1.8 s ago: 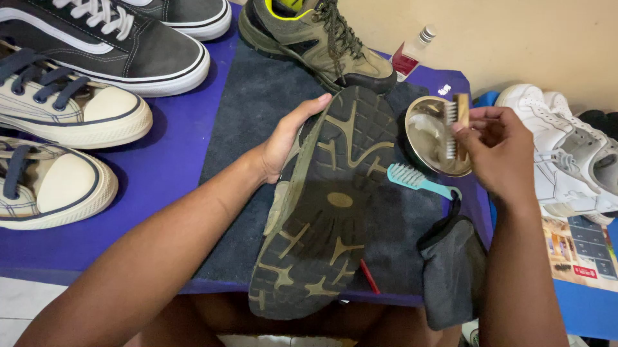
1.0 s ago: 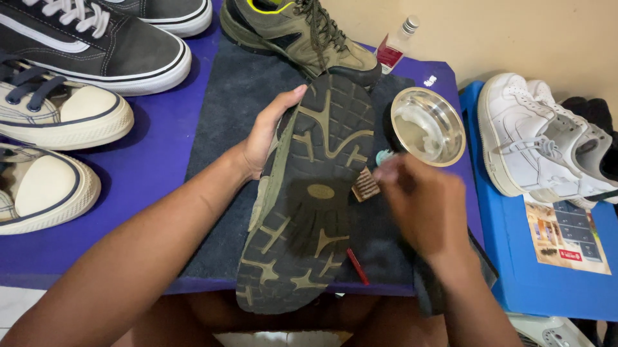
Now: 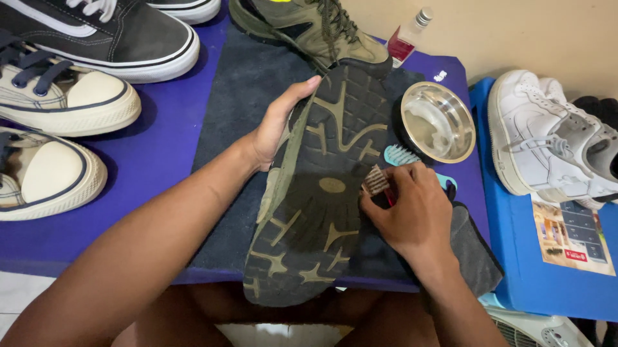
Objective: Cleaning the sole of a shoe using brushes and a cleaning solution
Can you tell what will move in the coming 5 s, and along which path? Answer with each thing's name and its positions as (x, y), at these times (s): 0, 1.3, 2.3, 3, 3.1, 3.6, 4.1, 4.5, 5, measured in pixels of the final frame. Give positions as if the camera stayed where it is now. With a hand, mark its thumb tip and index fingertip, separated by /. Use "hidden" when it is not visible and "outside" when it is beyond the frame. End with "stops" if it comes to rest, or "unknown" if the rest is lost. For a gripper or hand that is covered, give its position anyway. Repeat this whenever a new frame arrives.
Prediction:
olive hiking shoe with black treaded sole: (319, 185) (319, 192) (317, 196) (312, 197) (316, 197) (315, 197) (298, 200) (294, 204) (298, 209)
wooden scrub brush with white bristles: (376, 181) (386, 124) (385, 125) (355, 193) (388, 157) (403, 128) (340, 166) (321, 164) (332, 147)
left hand: (313, 79)/(345, 108) (322, 90)/(344, 120) (324, 91)/(350, 113) (320, 85)/(345, 116) (321, 86)/(346, 110) (319, 88)/(338, 120) (315, 91)/(334, 118) (319, 92)/(328, 125) (324, 99)/(341, 128)
right hand: (364, 191)/(384, 181) (353, 163)/(396, 113) (359, 162)/(400, 102) (321, 232)/(353, 182) (358, 188)/(400, 140) (364, 151)/(409, 113) (303, 207)/(350, 150) (293, 217)/(320, 153) (308, 204)/(333, 135)

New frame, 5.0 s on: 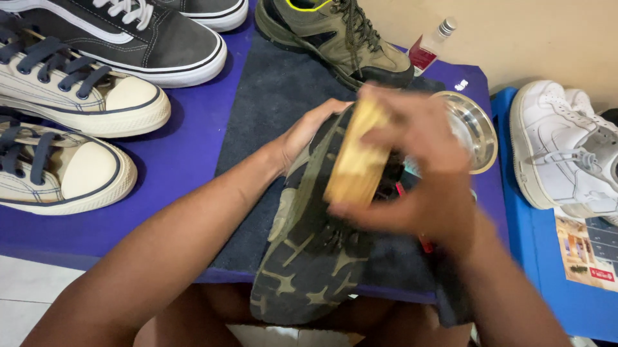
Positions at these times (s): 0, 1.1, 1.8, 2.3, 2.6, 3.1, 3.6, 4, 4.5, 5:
wooden scrub brush with white bristles: (360, 152) (378, 124) (378, 178) (394, 109) (409, 106) (343, 197) (427, 117) (404, 184) (423, 146) (383, 167)
left hand: (348, 104)/(363, 133) (352, 108)/(375, 117) (351, 107)/(354, 119) (350, 105)/(368, 117) (353, 107)/(362, 119) (347, 109)/(362, 107) (356, 109)/(360, 126) (351, 110)/(365, 121) (352, 107)/(359, 120) (351, 110)/(358, 123)
right hand: (333, 207)/(362, 140) (344, 178)/(383, 118) (352, 225)/(393, 171) (359, 150)/(408, 101) (365, 139)/(423, 98) (327, 255)/(338, 193) (374, 149)/(437, 118) (375, 225)/(431, 165) (386, 174)/(440, 130) (350, 217)/(389, 146)

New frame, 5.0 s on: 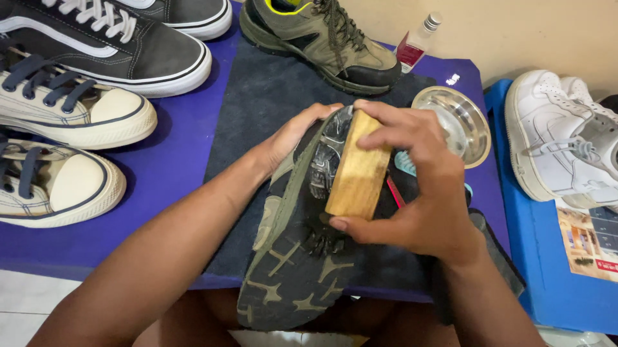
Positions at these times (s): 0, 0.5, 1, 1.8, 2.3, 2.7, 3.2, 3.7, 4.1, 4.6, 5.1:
olive hiking shoe with black treaded sole: (305, 218) (320, 210) (327, 199) (336, 196) (341, 196) (341, 196) (340, 194) (342, 189) (335, 146) (336, 156) (332, 156)
wooden scrub brush with white bristles: (360, 166) (402, 153) (422, 159) (399, 169) (406, 166) (407, 164) (399, 168) (422, 171) (424, 168) (364, 190) (360, 180)
left hand: (336, 110)/(344, 123) (334, 103)/(352, 122) (338, 71)/(337, 86) (303, 97)/(327, 84) (292, 195)/(288, 151) (310, 72)/(305, 64) (344, 74)/(369, 110) (313, 112)/(348, 108) (290, 50)/(346, 67) (318, 55)/(358, 67) (321, 59)/(362, 78)
right hand: (331, 217)/(365, 144) (379, 179)/(422, 153) (404, 200)/(443, 166) (387, 205)/(422, 168) (392, 201)/(428, 168) (390, 201)/(429, 169) (374, 203)/(424, 171) (391, 210)/(450, 184) (404, 208)/(453, 177) (326, 229)/(372, 184) (333, 218)/(373, 166)

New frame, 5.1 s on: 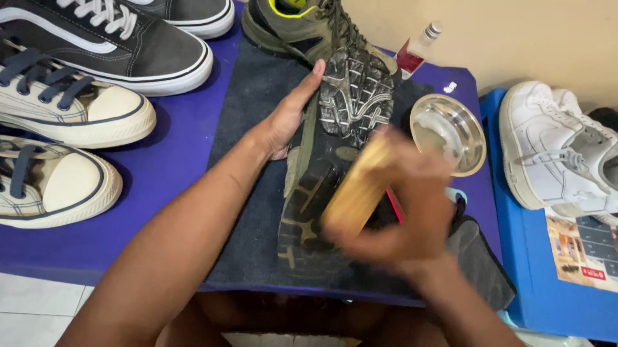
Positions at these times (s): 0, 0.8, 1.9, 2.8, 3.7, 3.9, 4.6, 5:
olive hiking shoe with black treaded sole: (331, 162) (335, 167) (333, 175) stops
wooden scrub brush with white bristles: (358, 186) (312, 231) (324, 196) (319, 265) (355, 231) (359, 234) (374, 207) (382, 219)
right hand: (330, 224)/(372, 173) (281, 271)/(321, 232) (299, 240)/(342, 183) (291, 305)/(314, 265) (342, 288)/(360, 237) (336, 284)/(371, 233) (351, 248)/(385, 181) (353, 248)/(405, 173)

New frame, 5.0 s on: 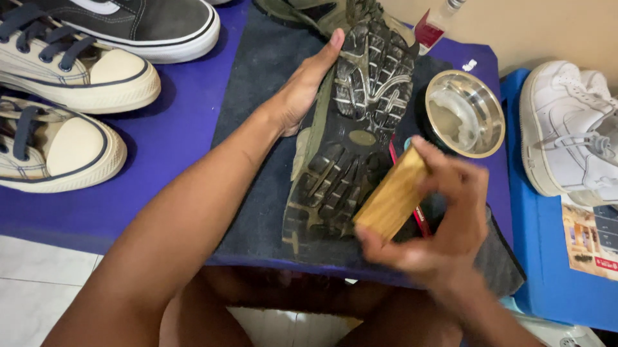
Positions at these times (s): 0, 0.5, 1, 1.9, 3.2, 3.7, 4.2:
wooden scrub brush with white bristles: (394, 195) (368, 223) (347, 255) (365, 246) (440, 195) (463, 108) (488, 100)
left hand: (338, 34)/(373, 49) (333, 32)/(370, 53) (338, 33)/(374, 57) (335, 34)/(371, 56) (337, 33)/(373, 54) (350, 31)/(366, 42) (339, 34)/(375, 51)
right hand: (363, 224)/(421, 147) (328, 248)/(388, 223) (312, 288)/(361, 274) (326, 281)/(379, 258) (403, 226)/(503, 157) (434, 117)/(493, 96) (453, 103)/(515, 91)

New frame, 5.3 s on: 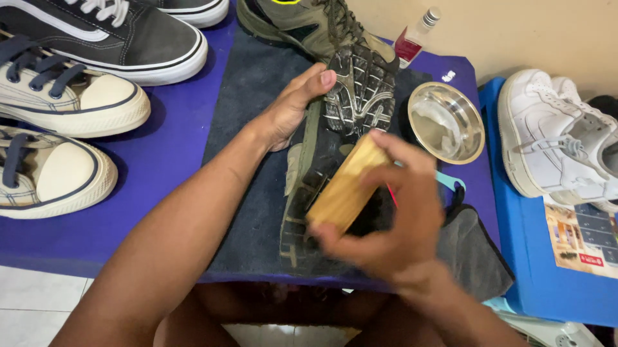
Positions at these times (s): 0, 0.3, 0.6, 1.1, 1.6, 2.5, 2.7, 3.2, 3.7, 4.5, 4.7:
wooden scrub brush with white bristles: (349, 183) (356, 184) (341, 195) (304, 249) (317, 214) (344, 257) (362, 238) (391, 218) (329, 279) (365, 232) (341, 232)
left hand: (332, 73)/(330, 86) (337, 75)/(326, 90) (341, 79)/(340, 91) (339, 72)/(336, 91) (345, 80)/(338, 95) (342, 75)/(330, 93) (343, 76)/(331, 93) (343, 79)/(331, 94) (339, 75)/(333, 92) stops
right hand: (315, 220)/(366, 178) (319, 215)/(376, 180) (310, 233)/(359, 189) (283, 287)/(301, 246) (296, 263)/(326, 207) (305, 299)/(357, 261) (330, 277)/(347, 287) (353, 246)/(412, 219) (298, 315)/(340, 284) (352, 283)/(382, 208) (321, 279)/(351, 221)

